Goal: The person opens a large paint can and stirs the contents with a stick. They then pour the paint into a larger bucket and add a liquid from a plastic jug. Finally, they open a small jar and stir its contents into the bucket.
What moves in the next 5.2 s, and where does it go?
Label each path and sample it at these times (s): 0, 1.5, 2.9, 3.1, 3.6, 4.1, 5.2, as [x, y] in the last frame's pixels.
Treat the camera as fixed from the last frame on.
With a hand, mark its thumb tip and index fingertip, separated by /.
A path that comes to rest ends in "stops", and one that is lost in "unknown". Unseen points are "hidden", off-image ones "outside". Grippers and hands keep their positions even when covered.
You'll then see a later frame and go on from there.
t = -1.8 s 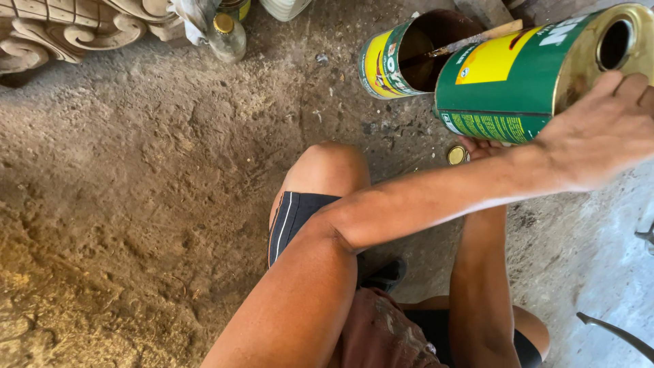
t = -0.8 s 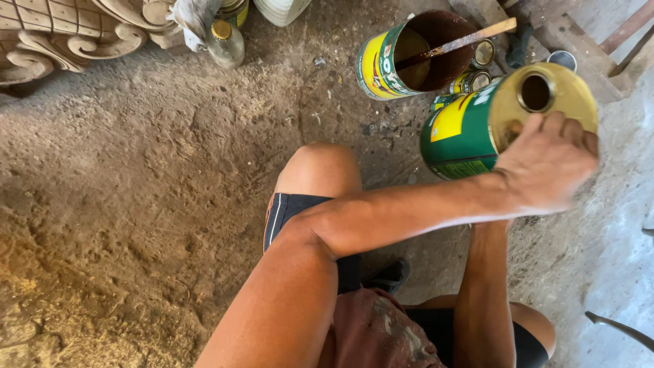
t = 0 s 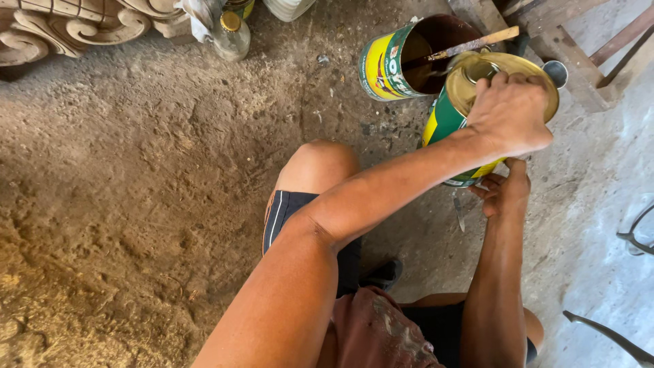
large green and yellow Boysen can with spout: [485, 118] [511, 94] [484, 124] [484, 125] [490, 109] [519, 111] [434, 204]
left hand: [528, 132]/[528, 99] [568, 148]/[587, 137] [525, 141]/[524, 124] [527, 136]/[524, 116] [541, 161]/[557, 145] [611, 170]/[615, 166] [409, 229]/[428, 225]
right hand: [515, 156]/[505, 160] [492, 157]/[477, 137] [514, 166]/[501, 168] [513, 167]/[500, 166] [527, 168]/[506, 163] [503, 177]/[485, 161] [440, 223]/[448, 202]

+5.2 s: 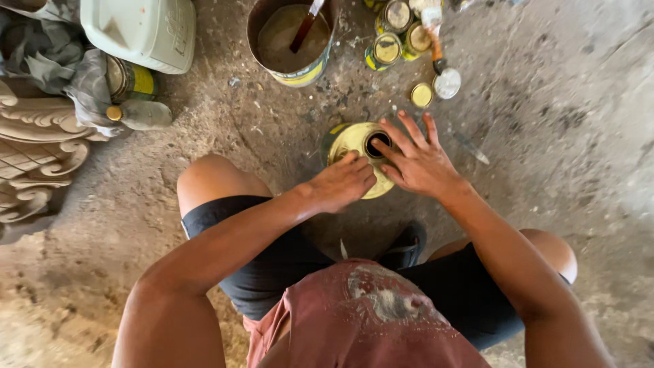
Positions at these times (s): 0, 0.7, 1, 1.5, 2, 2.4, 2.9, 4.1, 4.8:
large green and yellow Boysen can with spout: [362, 157] [365, 161] [353, 163] [352, 155] [337, 152] [342, 163] [349, 143] [355, 142] [359, 146]
small round gold metal cap: [421, 95] [421, 95] [421, 95] [421, 95] [421, 95] [421, 95] [421, 95] [368, 124] [368, 129]
left hand: [349, 195]/[365, 181] [355, 202]/[362, 192] [337, 214]/[342, 202] [338, 206]/[343, 193] [332, 198]/[338, 179] [330, 201]/[341, 183] [341, 185]/[351, 165] [351, 179]/[362, 161] [349, 178]/[358, 160]
right hand: [385, 170]/[380, 145] [389, 180]/[390, 160] [391, 139]/[383, 126] [370, 170]/[354, 156] [362, 176]/[355, 134] [342, 158]/[335, 130] [422, 118]/[435, 98] [368, 145]/[367, 123] [370, 131]/[395, 95]

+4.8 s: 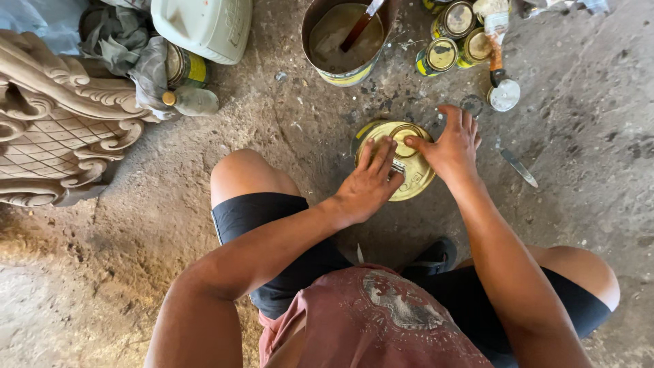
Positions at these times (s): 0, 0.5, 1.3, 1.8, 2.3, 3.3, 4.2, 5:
large green and yellow Boysen can with spout: [393, 158] [387, 151] [378, 163] [383, 153] [385, 151] [359, 160] hidden outside
small round gold metal cap: [406, 140] [400, 134] [386, 146] [392, 142] [394, 139] [357, 139] hidden outside
white plastic jug with green cap: [202, 27] [202, 27] [202, 27] [213, 12] [205, 19] [215, 86] [194, 164] [195, 121]
left hand: [379, 189]/[391, 172] [375, 191]/[389, 170] [364, 170]/[358, 132] outside outside [189, 89]/[189, 94] [170, 175]/[164, 181] [170, 135]/[164, 133]
right hand: [407, 143]/[441, 108] [403, 133]/[427, 99] [387, 155]/[396, 133] [387, 178]/[380, 161] [389, 177]/[383, 160] [354, 164]/[370, 137] unknown

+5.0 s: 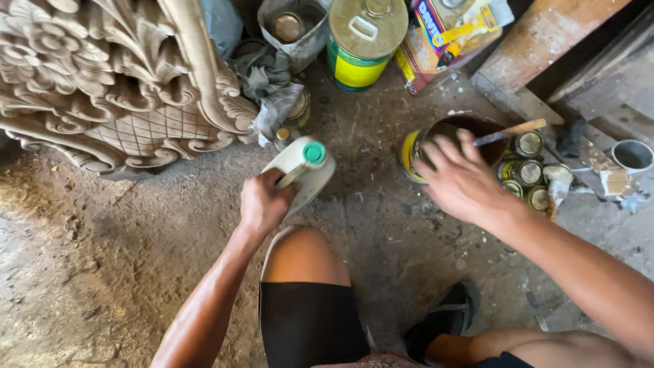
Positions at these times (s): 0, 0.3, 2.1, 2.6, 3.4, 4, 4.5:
white plastic jug with green cap: [299, 174] [355, 120] [339, 116] stops
small whitish-grey rag: [276, 110] [276, 110] [276, 110] [335, 134] [454, 181] [478, 211] [431, 206]
crumpled grey cloth: [262, 74] [262, 74] [292, 41] [253, 52] [258, 68] stops
left hand: [298, 186]/[289, 181] [352, 117]/[342, 112] [249, 10]/[249, 19] [270, 88]/[264, 67] [425, 190]/[453, 180] [486, 252]/[484, 248] [366, 105]/[376, 83]
right hand: [428, 189]/[416, 160] [476, 291]/[471, 230] [401, 198]/[408, 161] [412, 213]/[420, 182] [448, 226]/[465, 190] [471, 230]/[475, 219] [439, 214]/[445, 195]

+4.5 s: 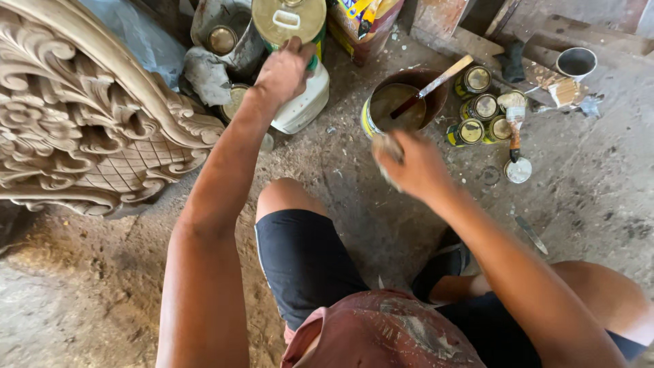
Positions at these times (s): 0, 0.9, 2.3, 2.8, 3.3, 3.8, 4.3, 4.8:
white plastic jug with green cap: [304, 100] [301, 106] [298, 173] [312, 129] [317, 123] [311, 121] [309, 123] [305, 119]
small whitish-grey rag: [387, 155] [376, 71] hidden [365, 94] [352, 83] [368, 79] stops
left hand: [307, 75]/[310, 52] [312, 54]/[290, 58] [333, 126]/[314, 128] [303, 94]/[293, 88] [348, 106]/[335, 90] [346, 106]/[328, 102] [321, 110]/[331, 95] [325, 112]/[328, 93]
right hand: [379, 153]/[382, 134] [326, 60]/[331, 54] [338, 140]/[338, 133] [312, 88]/[319, 83] [356, 56]/[365, 69] [381, 49]/[386, 68] [387, 47]/[389, 67] [381, 48]/[384, 66]

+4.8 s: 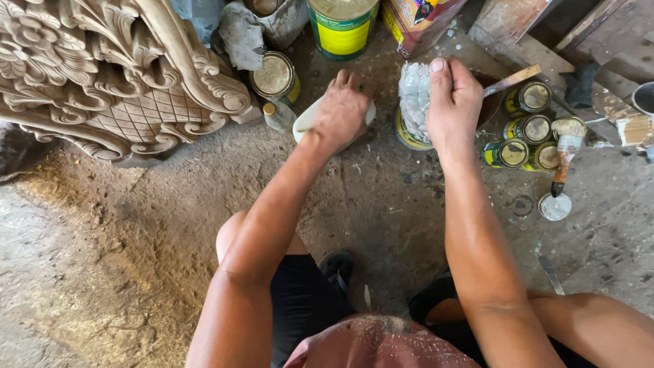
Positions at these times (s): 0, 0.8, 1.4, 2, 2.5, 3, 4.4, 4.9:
small whitish-grey rag: [415, 98] [419, 99] [357, 19] [342, 65] [322, 80] [377, 79] outside outside
paintbrush with orange handle: [565, 153] [565, 153] [565, 153] [565, 153] [565, 153] [565, 153] [605, 170] [635, 212]
left hand: [358, 115]/[365, 94] [367, 105]/[361, 88] [352, 74]/[370, 50] [315, 63]/[346, 51] [231, 58]/[286, 1] [257, 64]/[303, 5] [483, 205]/[514, 174] [544, 189]/[559, 162]
right hand: [440, 61]/[438, 81] [446, 62]/[440, 82] [348, 41]/[338, 11] [339, 95]/[333, 64] [309, 96]/[307, 67] [372, 85]/[365, 79] [559, 212]/[590, 199] [570, 221]/[599, 222]

